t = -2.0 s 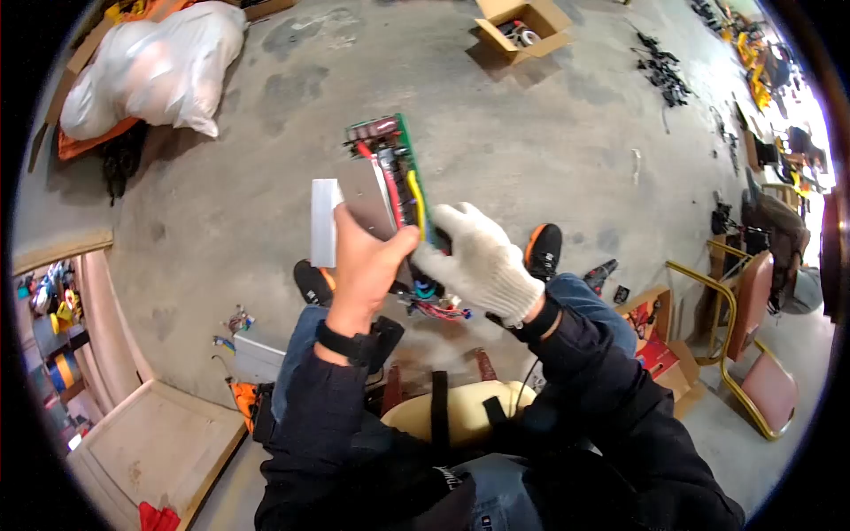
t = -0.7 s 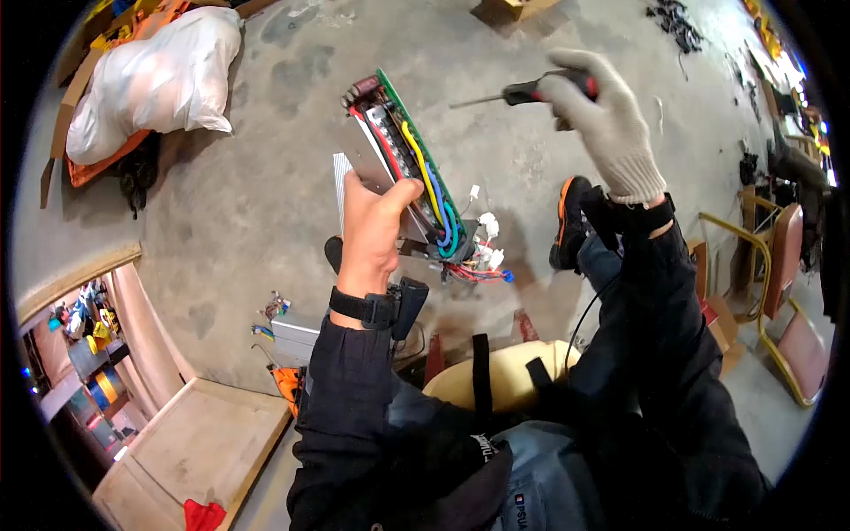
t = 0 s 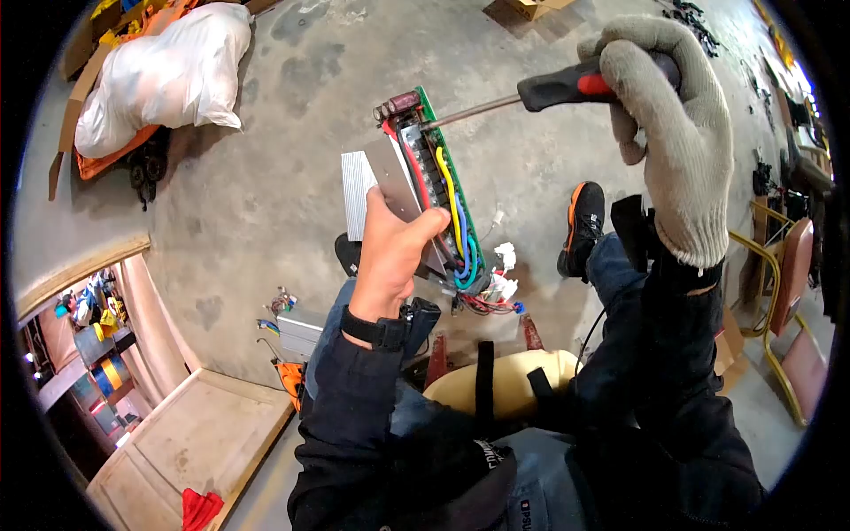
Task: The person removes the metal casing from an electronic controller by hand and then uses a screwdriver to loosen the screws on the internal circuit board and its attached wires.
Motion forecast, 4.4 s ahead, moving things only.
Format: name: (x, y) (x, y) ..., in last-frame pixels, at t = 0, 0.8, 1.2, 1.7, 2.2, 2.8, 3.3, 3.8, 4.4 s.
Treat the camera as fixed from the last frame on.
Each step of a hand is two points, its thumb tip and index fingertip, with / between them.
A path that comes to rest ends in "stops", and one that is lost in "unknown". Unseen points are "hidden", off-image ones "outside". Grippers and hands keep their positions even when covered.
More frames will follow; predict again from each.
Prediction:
green controller circuit board with metal plate and wires: (428, 190) (409, 187) (405, 186) (407, 186) (412, 186) (411, 188) (413, 188) (416, 192) (418, 195)
screwdriver with black and red handle: (547, 92) (507, 92) (522, 97) (520, 111) (511, 111) (516, 110) (515, 113) (518, 114) (515, 122)
left hand: (442, 206)/(418, 177) (423, 199)/(404, 179) (421, 197)/(400, 177) (422, 192)/(397, 176) (428, 196)/(399, 177) (427, 199)/(401, 180) (430, 199)/(403, 180) (431, 203)/(403, 183) (431, 206)/(404, 187)
right hand: (621, 51)/(616, 40) (562, 49)/(557, 33) (592, 63)/(584, 53) (582, 74)/(575, 67) (559, 78)/(558, 69) (554, 81)/(558, 70) (552, 89)/(553, 70) (543, 112)/(544, 86) (557, 100)/(547, 85)

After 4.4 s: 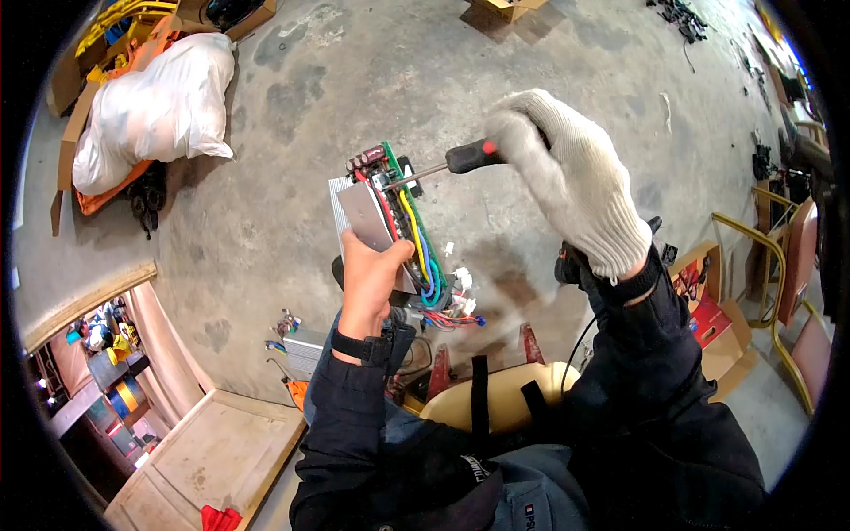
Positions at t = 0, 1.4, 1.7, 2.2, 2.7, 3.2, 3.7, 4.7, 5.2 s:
green controller circuit board with metal plate and wires: (394, 227) (388, 225) (384, 226) (371, 205) (401, 297) (420, 332) (427, 329) (425, 315) (423, 320)
screwdriver with black and red handle: (470, 157) (466, 156) (444, 157) (415, 113) (480, 336) (474, 458) (474, 423) (472, 372) (453, 413)
left hand: (406, 237)/(381, 219) (401, 236)/(374, 217) (395, 235)/(371, 226) (386, 213)/(358, 200) (413, 316)/(376, 284) (429, 344)/(398, 313) (434, 340)/(405, 301) (432, 325)/(410, 294) (430, 331)/(411, 303)
right hand: (513, 128)/(503, 111) (507, 139)/(500, 122) (490, 143)/(480, 124) (445, 99)/(450, 78) (534, 326)/(537, 288) (501, 458)/(506, 456) (515, 426)/(516, 418) (509, 378)/(512, 355) (495, 416)/(486, 409)

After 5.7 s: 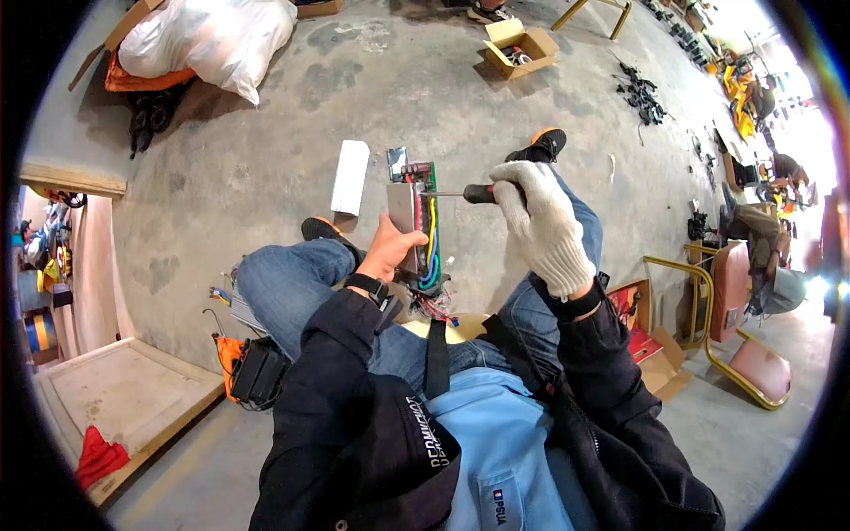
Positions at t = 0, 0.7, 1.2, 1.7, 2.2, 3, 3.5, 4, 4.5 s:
screwdriver with black and red handle: (477, 194) (471, 190) (465, 185) (461, 182) (460, 184) (460, 182) (462, 183) (477, 168) (478, 241)
left hand: (426, 232)/(409, 212) (424, 231)/(407, 215) (423, 229)/(415, 214) (422, 227)/(409, 210) (422, 228)/(414, 213) (419, 229)/(410, 213) (421, 228)/(407, 213) (417, 223)/(410, 209) (414, 219)/(406, 208)
right hand: (509, 198)/(508, 174) (496, 194)/(498, 167) (494, 185)/(497, 163) (479, 182)/(480, 162) (486, 185)/(485, 158) (481, 185)/(476, 164) (488, 176)/(488, 155) (510, 161)/(511, 140) (464, 233)/(465, 225)

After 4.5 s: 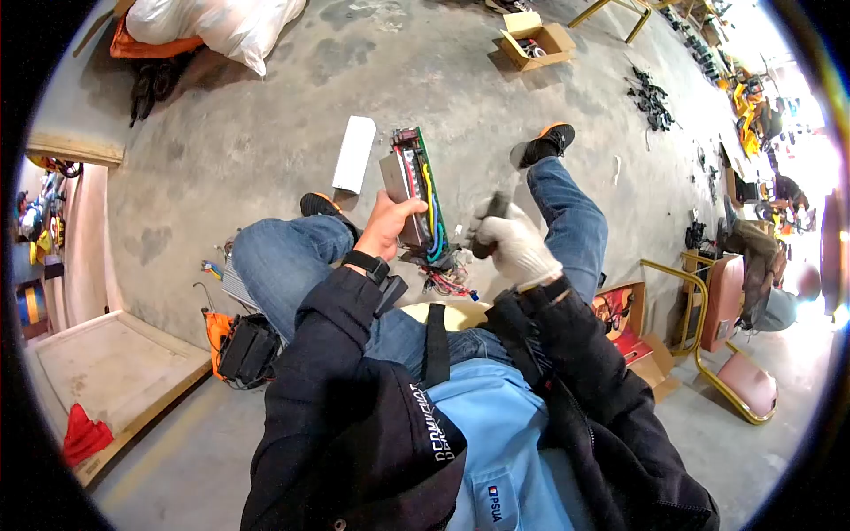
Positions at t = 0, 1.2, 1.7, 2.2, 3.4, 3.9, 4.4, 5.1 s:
green controller circuit board with metal plate and wires: (417, 196) (422, 197) (432, 217) (433, 225) (434, 224) (448, 220) (489, 216) (493, 217)
screwdriver with black and red handle: (489, 226) (440, 193) (445, 213) (445, 222) (445, 221) (465, 218) (506, 216) (509, 215)
left hand: (423, 199)/(414, 187) (432, 208)/(417, 196) (428, 200)/(421, 175) (426, 199)/(422, 191) (430, 194)/(423, 186) (389, 172)/(386, 173) (405, 187)/(402, 194) (408, 199)/(408, 199)
right hand: (476, 216)/(476, 208) (437, 216)/(446, 210) (443, 234)/(450, 230) (445, 235)/(450, 234) (443, 236)/(451, 236) (458, 232)/(462, 230) (490, 222)/(490, 224) (493, 221)/(492, 224)

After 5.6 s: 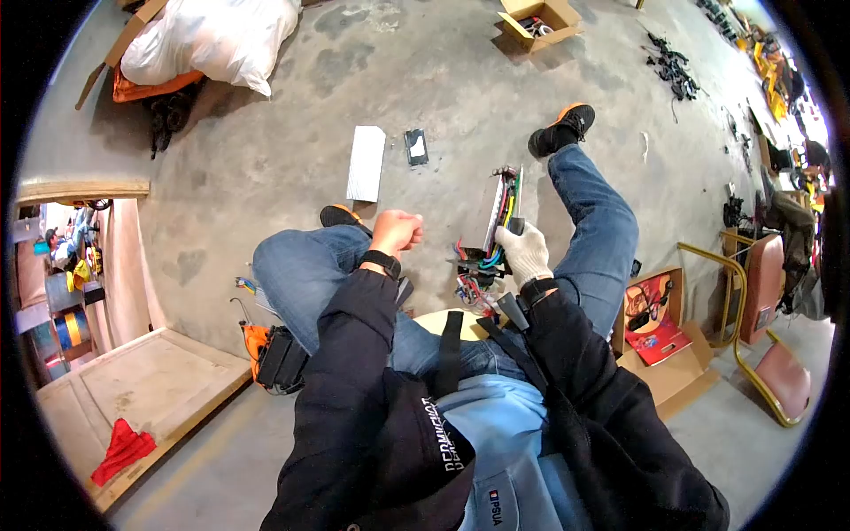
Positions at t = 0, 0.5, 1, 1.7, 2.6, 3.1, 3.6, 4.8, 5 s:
green controller circuit board with metal plate and wires: (497, 218) (496, 219) (497, 221) (440, 226) (440, 228) (442, 228) (443, 231) (429, 222) (427, 223)
screwdriver with black and red handle: (517, 218) (516, 219) (516, 219) (456, 224) (462, 225) (469, 195) (472, 196) (504, 242) (513, 227)
left hand: (421, 214)/(419, 220) (414, 198)/(414, 216) (402, 193)/(402, 211) (453, 214)/(434, 208) (441, 221)/(416, 198) (440, 229)/(423, 201) (442, 237)/(419, 194) (430, 218)/(414, 201) (429, 221)/(412, 202)
right hand: (499, 226)/(501, 229) (498, 227)/(500, 229) (498, 227)/(501, 229) (452, 239)/(458, 234) (448, 244)/(457, 240) (455, 216)/(470, 207) (446, 216)/(474, 204) (531, 254)/(531, 238) (539, 242)/(542, 217)

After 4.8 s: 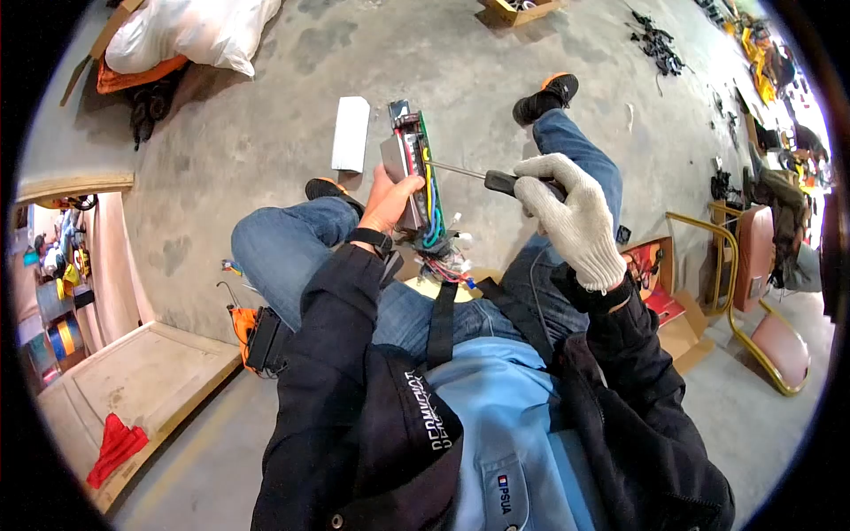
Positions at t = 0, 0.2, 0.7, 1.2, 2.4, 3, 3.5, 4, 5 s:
screwdriver with black and red handle: (495, 181) (503, 164) (491, 161) (475, 162) (468, 154) (464, 151) (460, 146) (469, 151) (468, 151)
right hand: (524, 191)/(523, 177) (531, 177)/(532, 154) (519, 177)/(525, 150) (498, 173)/(505, 148) (473, 151)/(482, 123) (488, 145)/(486, 124) (465, 145)/(473, 128) (500, 137)/(501, 121) (489, 142)/(492, 127)

